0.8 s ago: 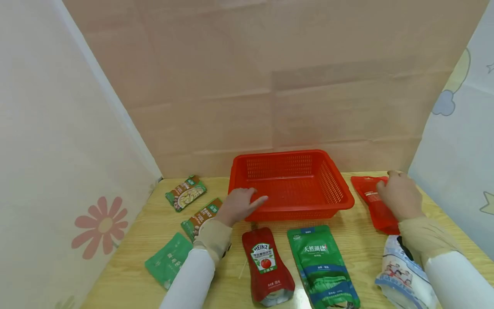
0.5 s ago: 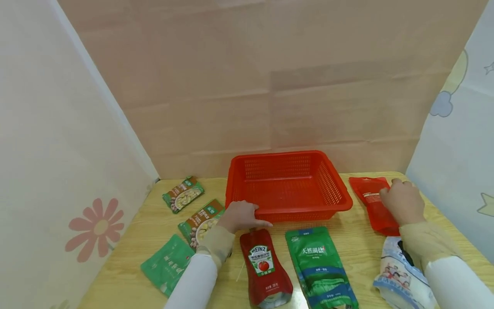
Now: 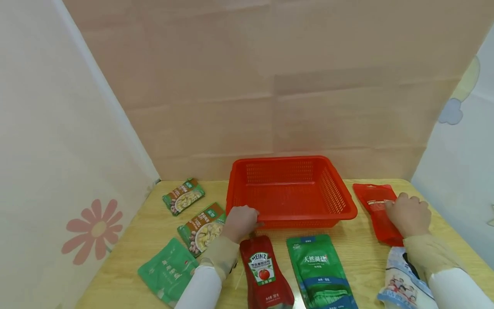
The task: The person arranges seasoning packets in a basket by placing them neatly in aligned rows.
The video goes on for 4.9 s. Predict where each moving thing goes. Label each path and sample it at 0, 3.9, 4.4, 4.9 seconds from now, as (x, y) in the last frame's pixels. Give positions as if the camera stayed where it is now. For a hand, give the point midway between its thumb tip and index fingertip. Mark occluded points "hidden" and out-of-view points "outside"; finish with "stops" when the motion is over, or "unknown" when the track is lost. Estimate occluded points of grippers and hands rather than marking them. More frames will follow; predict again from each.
red dried chili packet: (381, 213) (410, 193) (390, 188) (364, 182)
right hand: (405, 209) (420, 200) unknown

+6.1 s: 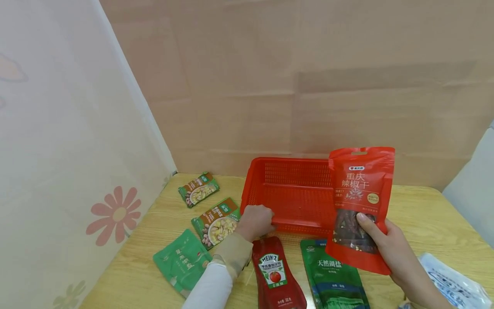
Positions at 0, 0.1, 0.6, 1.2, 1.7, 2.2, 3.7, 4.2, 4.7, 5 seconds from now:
red dried chili packet: (359, 209) (359, 209) (360, 209) (359, 210) (358, 212) (345, 214) (366, 216) (385, 194) (409, 167) (397, 156)
left hand: (274, 229) (275, 229) (285, 228) (296, 214) (313, 233) (319, 238) (294, 216) (274, 230) (268, 227) (268, 226)
right hand: (364, 219) (364, 219) (365, 219) (363, 218) (357, 218) (346, 223) (387, 212) unknown

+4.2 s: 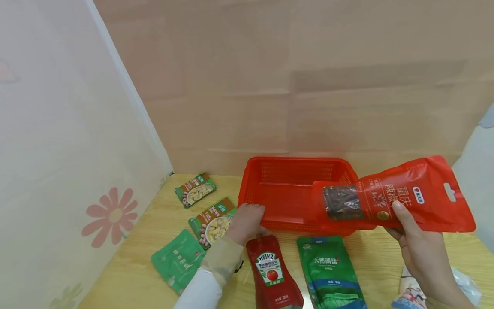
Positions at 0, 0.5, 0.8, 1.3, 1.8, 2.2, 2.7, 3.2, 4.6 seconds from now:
red dried chili packet: (376, 194) (399, 169) (388, 157) (363, 161) (351, 171) (346, 174) (345, 177) (343, 176) (338, 174)

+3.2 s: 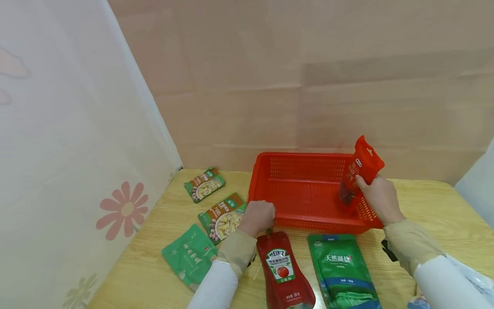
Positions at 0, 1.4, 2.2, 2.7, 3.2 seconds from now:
right hand: (367, 179) (360, 180) (359, 189) (364, 207) (378, 223)

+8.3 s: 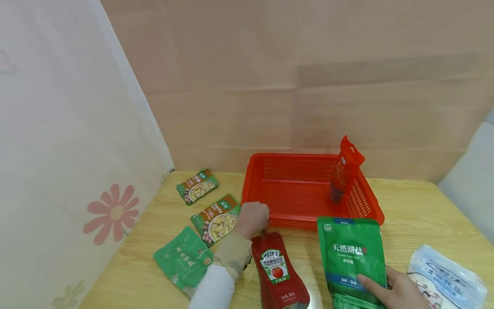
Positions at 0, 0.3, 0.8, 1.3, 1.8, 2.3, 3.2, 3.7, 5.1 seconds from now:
green lake salt pouch with blue stripe: hidden (363, 255) (370, 235) (383, 218) (376, 220) (360, 224) (366, 223) (367, 221) (335, 158)
left hand: (268, 223) (273, 222) (282, 202) (329, 241) (330, 243) (320, 236) (290, 215) (276, 225) (275, 223)

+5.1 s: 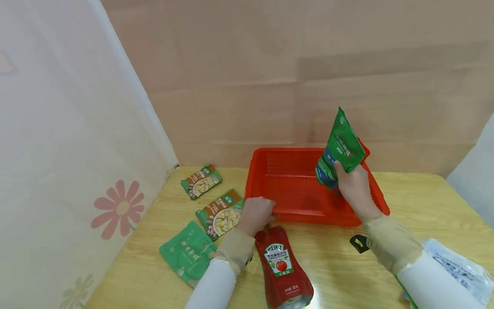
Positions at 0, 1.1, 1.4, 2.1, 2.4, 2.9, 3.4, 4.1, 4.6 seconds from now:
green lake salt pouch with blue stripe: (339, 153) (329, 170) (328, 173) stops
right hand: (344, 157) (338, 171) (336, 174) (336, 184) (337, 193) (340, 195) (339, 193) (338, 191) (341, 205)

